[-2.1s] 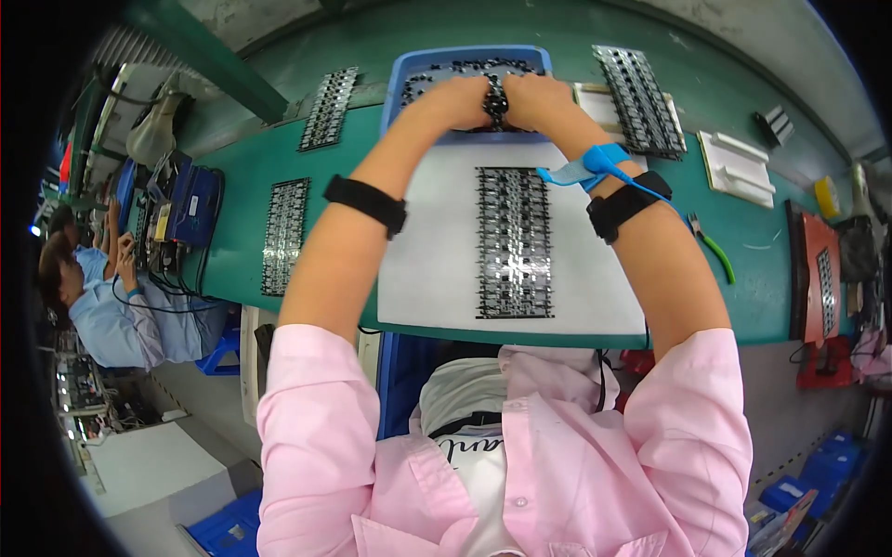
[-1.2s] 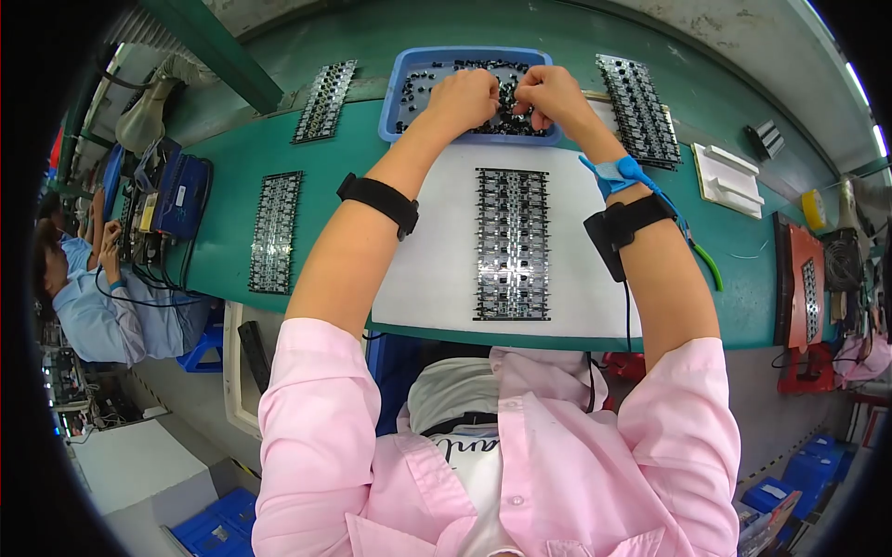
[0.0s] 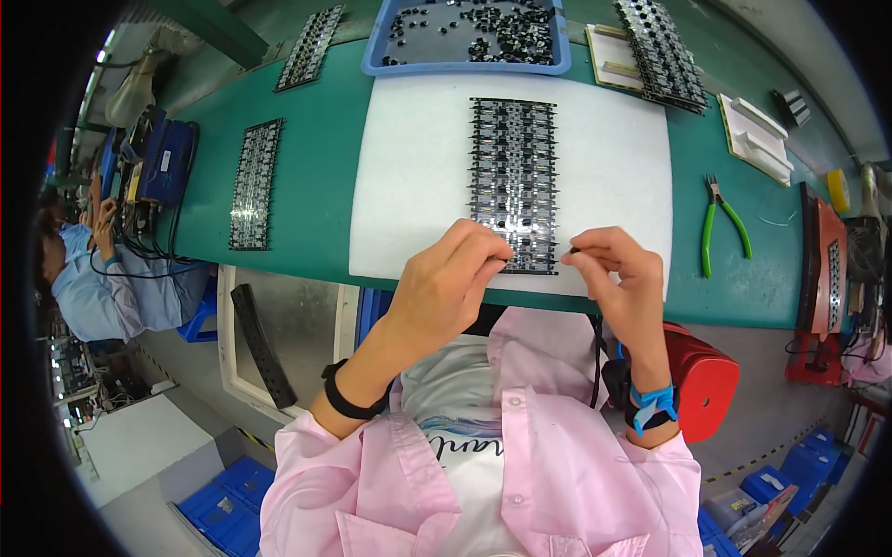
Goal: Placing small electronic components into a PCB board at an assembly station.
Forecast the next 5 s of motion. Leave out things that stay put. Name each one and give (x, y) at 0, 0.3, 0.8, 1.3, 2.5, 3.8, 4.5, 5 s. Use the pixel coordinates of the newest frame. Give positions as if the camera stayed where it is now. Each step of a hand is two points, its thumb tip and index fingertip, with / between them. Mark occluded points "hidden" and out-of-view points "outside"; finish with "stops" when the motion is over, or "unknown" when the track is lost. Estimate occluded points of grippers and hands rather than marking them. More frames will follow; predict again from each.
black PCB panel: (514, 184) (514, 184) (514, 184) (514, 184) (514, 184) (513, 188) (663, 67) (653, 42)
small black electronic component: (574, 251) (535, 254) (527, 256) (526, 256) (533, 255) hidden hidden hidden
left hand: (495, 261)/(504, 250) (487, 262)/(498, 251) (482, 261)/(491, 254) (484, 263)/(497, 251) (488, 258)/(493, 246) (473, 279)/(465, 246) (633, 141)/(615, 100) (649, 85)/(626, 63)
right hand: (580, 256)/(576, 244) (554, 265)/(552, 254) (542, 267)/(541, 257) (542, 267)/(540, 257) (546, 267)/(543, 253) (571, 270)/(560, 257) (712, 153)/(700, 138) (695, 99)/(692, 92)

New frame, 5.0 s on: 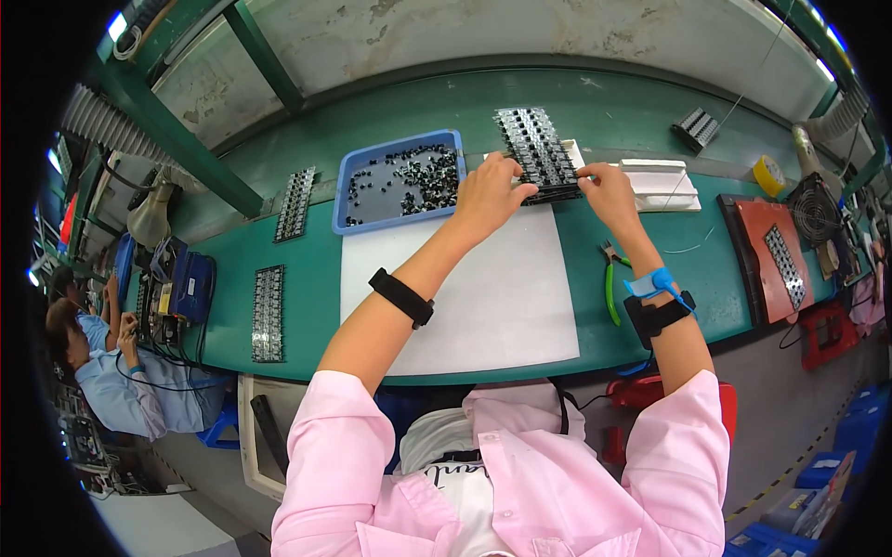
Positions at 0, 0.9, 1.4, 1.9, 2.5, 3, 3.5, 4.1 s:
black PCB panel: (268, 313) (268, 313) (270, 315) (430, 310) (458, 295) (463, 293) (458, 291) (446, 291)
left hand: (534, 188)/(515, 176) (335, 254)/(304, 225) (284, 315)/(250, 292) (446, 322)/(402, 293) (484, 306)/(442, 277) (472, 367)/(469, 336) (471, 358)/(465, 350) (459, 360)/(455, 355)
right hand: (582, 179)/(581, 173) (606, 231)/(599, 218) (536, 342)/(528, 341) (497, 349)/(492, 349) (499, 346)/(494, 345) (513, 320)/(515, 327) (496, 312)/(497, 318) (489, 323)/(499, 316)

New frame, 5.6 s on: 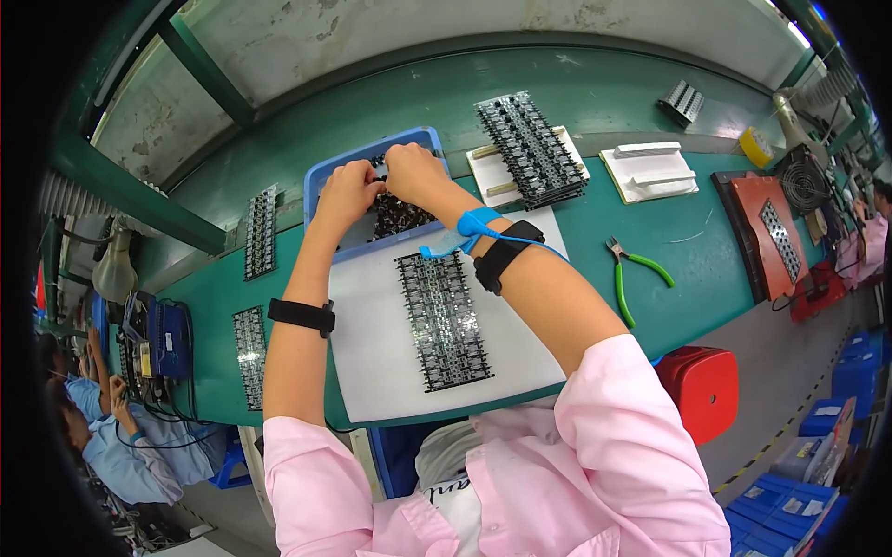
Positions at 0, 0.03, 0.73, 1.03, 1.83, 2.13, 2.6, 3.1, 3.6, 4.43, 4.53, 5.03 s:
left hand: (380, 187)/(369, 182) (381, 186)/(370, 182) (363, 179)/(369, 173) (371, 247)/(376, 241) (396, 279)/(400, 279) (429, 324)/(431, 318) (444, 381)/(444, 373) stops
right hand: (391, 183)/(397, 175) (391, 183)/(397, 175) (391, 196)/(390, 189) (394, 200)/(390, 189) (447, 252)/(450, 255) (502, 361)/(494, 359) (497, 371)/(489, 366) (486, 369)/(482, 363) (486, 370)/(481, 362) (498, 367)/(486, 359) stops

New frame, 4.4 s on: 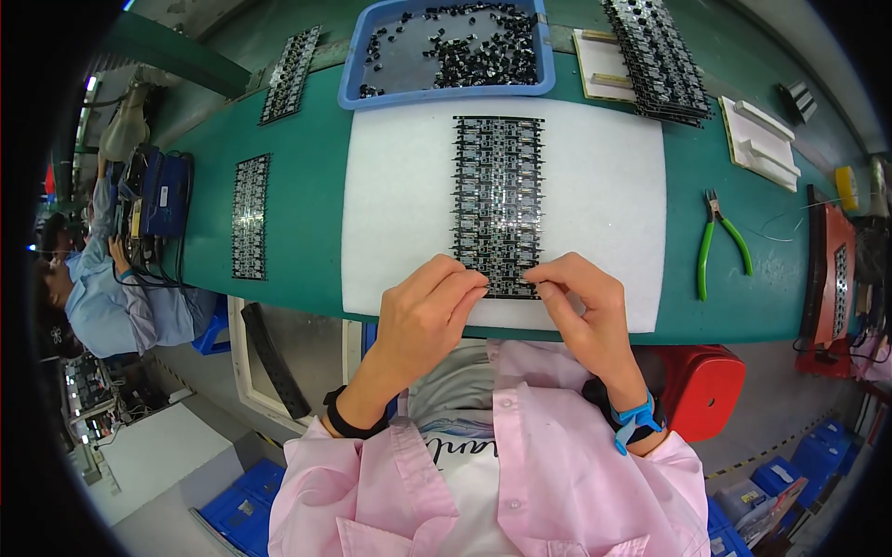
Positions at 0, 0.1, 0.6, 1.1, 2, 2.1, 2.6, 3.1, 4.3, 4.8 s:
right hand: (547, 288)/(536, 275) (548, 286)/(536, 272) (541, 292)/(533, 277) (530, 278)/(523, 271) (534, 284)/(527, 274) (532, 284)/(524, 272) (567, 179)/(560, 160) (495, 94)/(483, 117) (590, 264)/(579, 260) (588, 265)/(583, 249)

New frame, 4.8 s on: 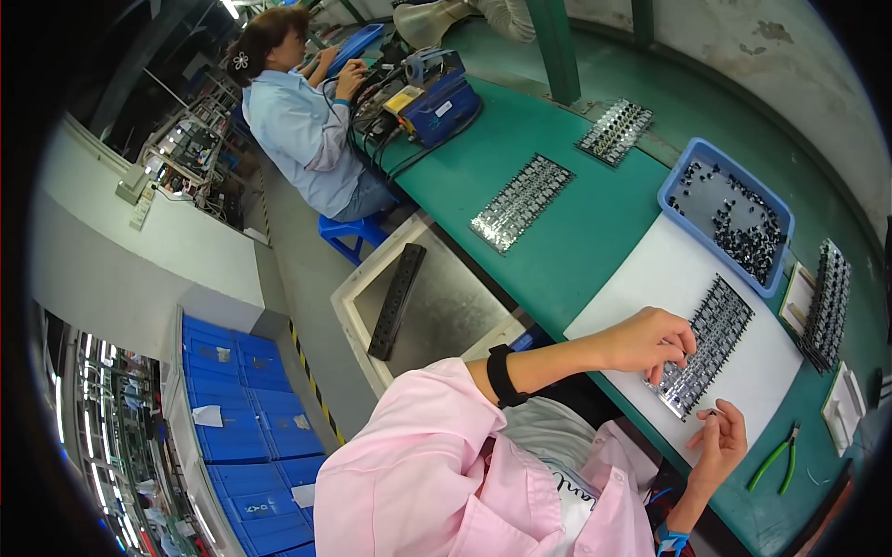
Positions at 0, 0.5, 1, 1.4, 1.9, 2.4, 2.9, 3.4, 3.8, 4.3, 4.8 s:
small black electronic component: (712, 411) (687, 398) (678, 386) (679, 385) (680, 383) (683, 385) (682, 385) hidden hidden hidden hidden
left hand: (680, 355)/(687, 356) (654, 362)/(666, 357) (655, 372)/(668, 367) (654, 371)/(667, 365) (653, 370)/(663, 365) (652, 368)/(663, 364) (653, 369)/(666, 363) (647, 363)/(663, 353) (650, 372)/(665, 361) stops
right hand: (711, 414)/(714, 403) (689, 406)/(696, 398) (679, 399)/(688, 390) (678, 399)/(688, 390) (677, 399)/(687, 390) (681, 399)/(689, 392) (679, 399)/(689, 391) (684, 406)/(690, 394) (685, 395)/(688, 384) stops

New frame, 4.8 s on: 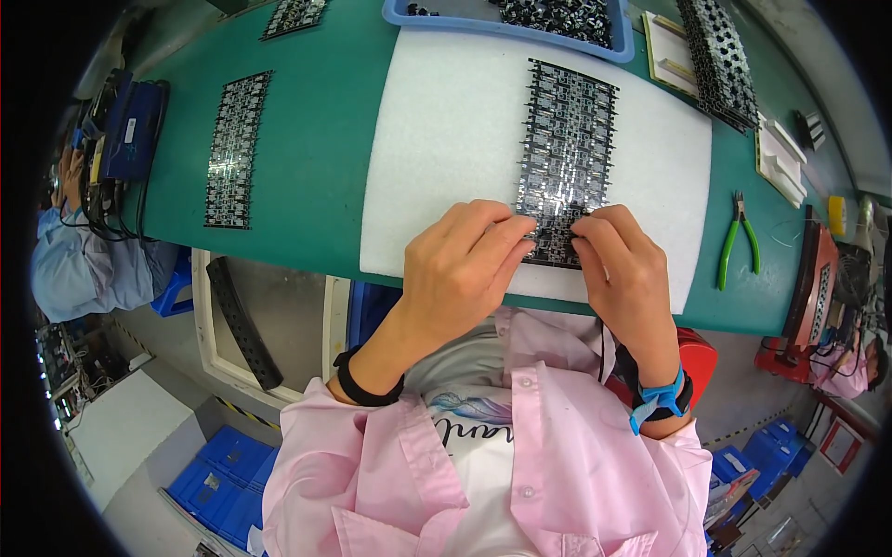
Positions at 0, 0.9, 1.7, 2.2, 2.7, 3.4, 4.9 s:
small black electronic component: hidden hidden outside outside (617, 233) (598, 239) (579, 208)
small black electronic component: hidden hidden hidden outside (546, 56) (536, 205) hidden
left hand: (520, 242)/(527, 224) outside outside outside (554, 106)/(561, 102) (522, 209)/(540, 199) (564, 3)/outside
right hand: (587, 240)/(583, 228) (572, 12)/(569, 0) outside outside/(597, 2) (629, 238)/(617, 229) (605, 242)/(603, 239) (588, 216)/(587, 205)

